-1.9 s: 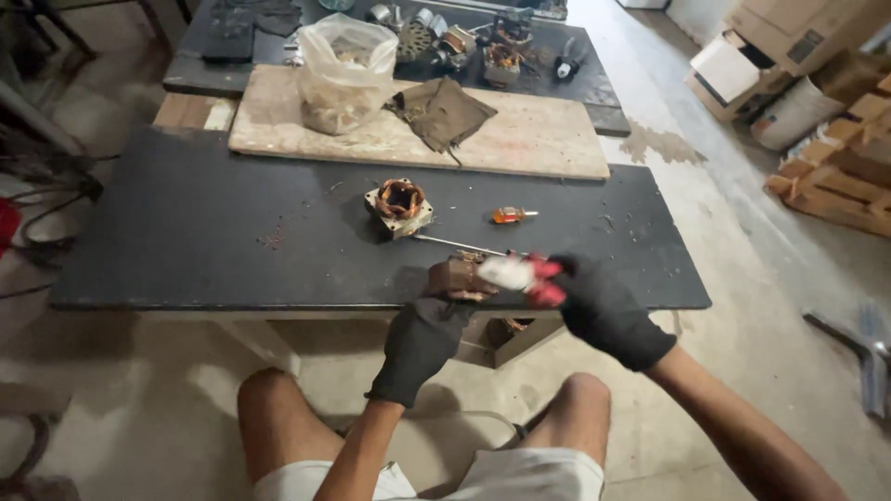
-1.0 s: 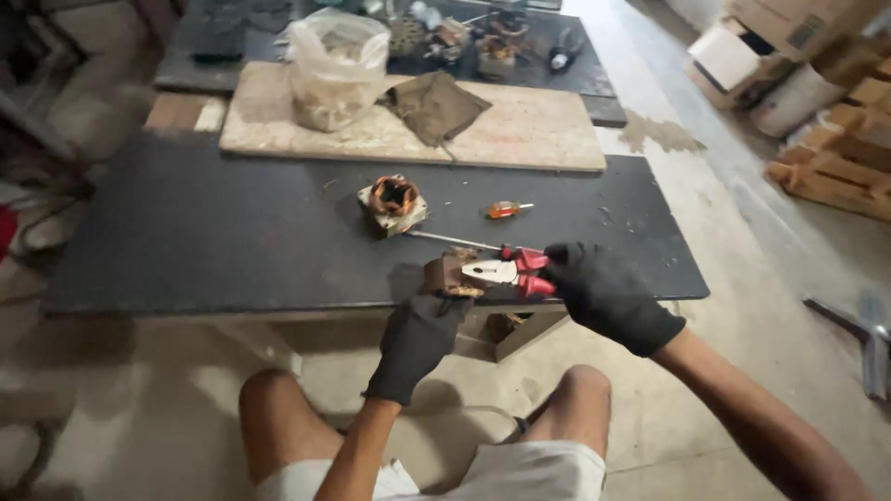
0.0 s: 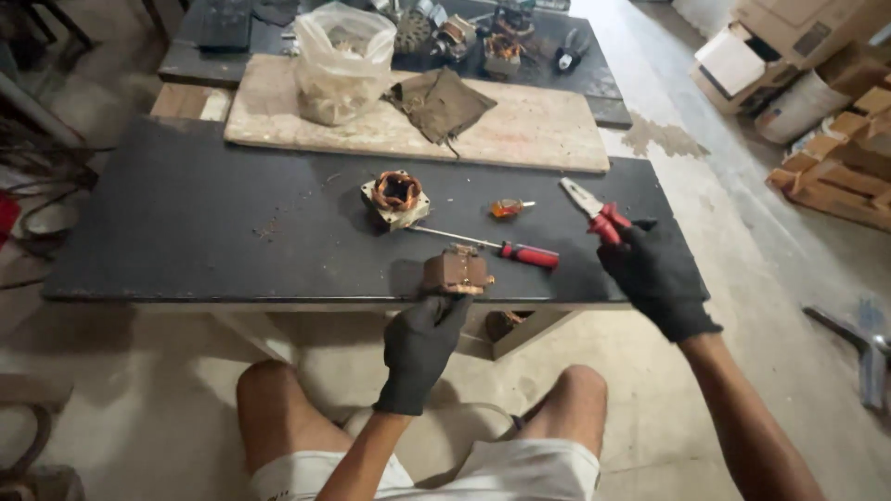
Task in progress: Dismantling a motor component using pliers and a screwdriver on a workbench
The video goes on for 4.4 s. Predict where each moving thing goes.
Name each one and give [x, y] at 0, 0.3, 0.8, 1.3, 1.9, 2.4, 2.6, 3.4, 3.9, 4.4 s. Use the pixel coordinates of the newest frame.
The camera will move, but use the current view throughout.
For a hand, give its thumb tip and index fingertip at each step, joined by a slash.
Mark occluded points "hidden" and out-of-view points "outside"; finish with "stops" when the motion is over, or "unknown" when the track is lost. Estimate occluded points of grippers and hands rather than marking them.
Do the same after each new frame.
red-handled pliers: [601, 220] [603, 230] [620, 247] stops
rusty brown motor stator with copper windings: [455, 271] [449, 277] [452, 299] [455, 280] [455, 276] [456, 276] [455, 274] [448, 278] [450, 271] [454, 281]
left hand: [462, 305]/[457, 321] [450, 303]/[442, 310] [434, 330]/[425, 299] [423, 310]/[418, 286] [383, 312]/[387, 285] [388, 284]/[399, 264] [419, 325]/[410, 309] [452, 343]/[454, 342] [407, 333]/[406, 327] [405, 326]/[401, 319]
right hand: [593, 259]/[607, 240] [600, 239]/[625, 250] [446, 320]/[434, 270] [441, 303]/[447, 252] [447, 307]/[445, 253] [442, 304]/[448, 247] [439, 303]/[444, 248] [445, 301]/[437, 251] [447, 301]/[438, 250] [456, 310]/[438, 265]

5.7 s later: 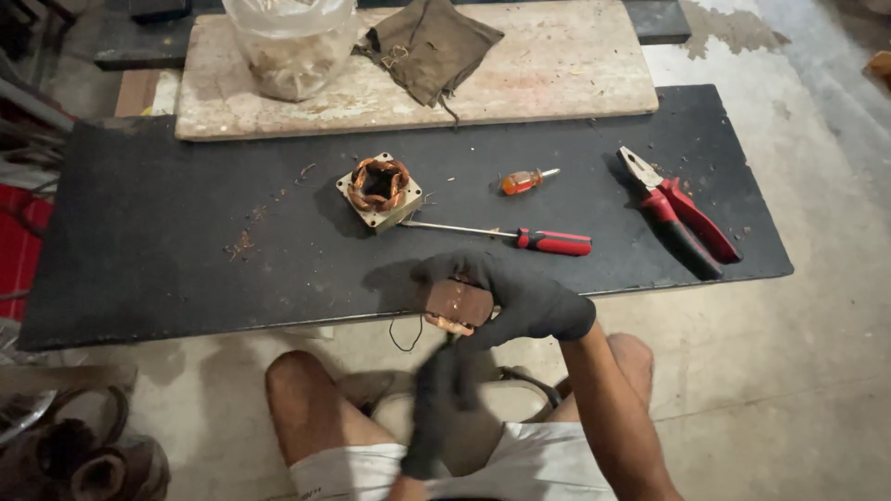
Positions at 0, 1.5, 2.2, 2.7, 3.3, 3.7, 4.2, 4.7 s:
rusty brown motor stator with copper windings: [457, 306] [446, 308] [447, 304] [447, 294] [447, 289] [447, 304] [438, 286] [438, 289]
dark flat metal chisel bar: [448, 344] hidden hidden [414, 327] [413, 328] [413, 328] hidden hidden
left hand: [463, 367]/[463, 353] [439, 349]/[453, 334] [441, 341]/[453, 327] [405, 345]/[414, 337] [407, 338]/[416, 330] [407, 341]/[418, 337] [437, 339]/[447, 321] [453, 334]/[461, 330]
right hand: [468, 352]/[428, 281] [464, 347]/[422, 277] [469, 350]/[425, 271] [463, 340]/[425, 259] [462, 338]/[429, 259] [462, 336]/[429, 258] [454, 331]/[422, 246] [451, 325]/[421, 257]

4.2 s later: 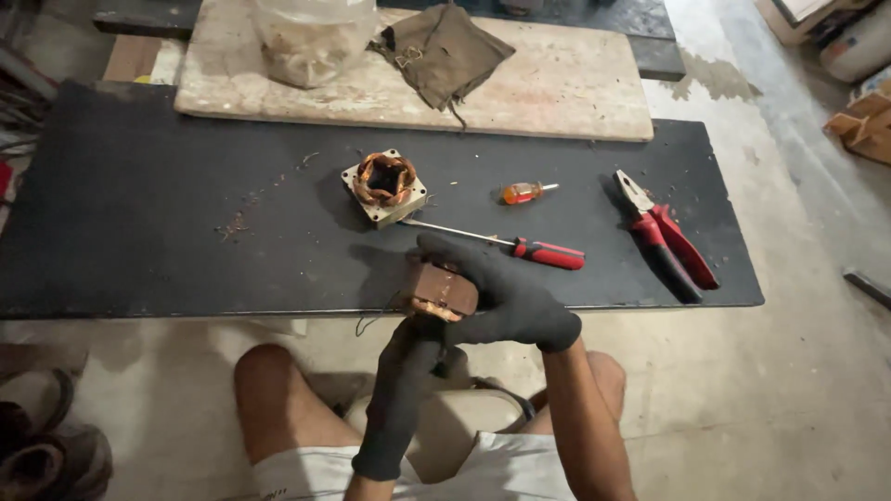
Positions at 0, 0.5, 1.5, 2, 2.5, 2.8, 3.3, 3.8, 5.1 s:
rusty brown motor stator with copper windings: [443, 291] [442, 294] [444, 300] [446, 300] [454, 296] [451, 308] [449, 300] [443, 306] [463, 303]
dark flat metal chisel bar: hidden hidden hidden [423, 357] [425, 351] [422, 373] hidden hidden [466, 337]
left hand: [429, 344]/[439, 326] [446, 340]/[453, 337] [428, 353]/[441, 353] [423, 344]/[447, 353] [409, 369]/[424, 389] [416, 356]/[430, 360] [431, 339]/[434, 345] [432, 348]/[448, 354] [444, 299]/[451, 271]
right hand: [455, 337]/[429, 250] [452, 330]/[426, 260] [459, 338]/[431, 263] [453, 341]/[429, 260] [462, 335]/[437, 254] [463, 348]/[430, 264] [459, 342]/[428, 266] [459, 344]/[425, 269] [478, 384]/[481, 352]

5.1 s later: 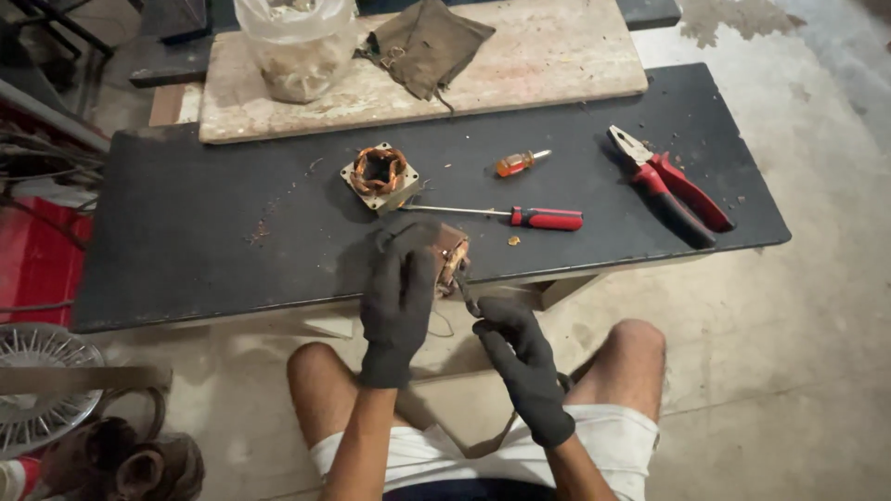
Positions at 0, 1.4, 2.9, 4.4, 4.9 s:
rusty brown motor stator with copper windings: [445, 259] hidden [467, 262] [426, 255] [426, 255]
dark flat metal chisel bar: [469, 299] hidden [557, 348] [507, 39] outside
left hand: [428, 257]/[430, 231] [481, 221]/[454, 250] [474, 231]/[473, 214] unknown
right hand: [485, 341]/[485, 312] [465, 316]/[467, 341] [556, 378]/[573, 395] [561, 73]/[550, 30] [585, 236]/[567, 227]

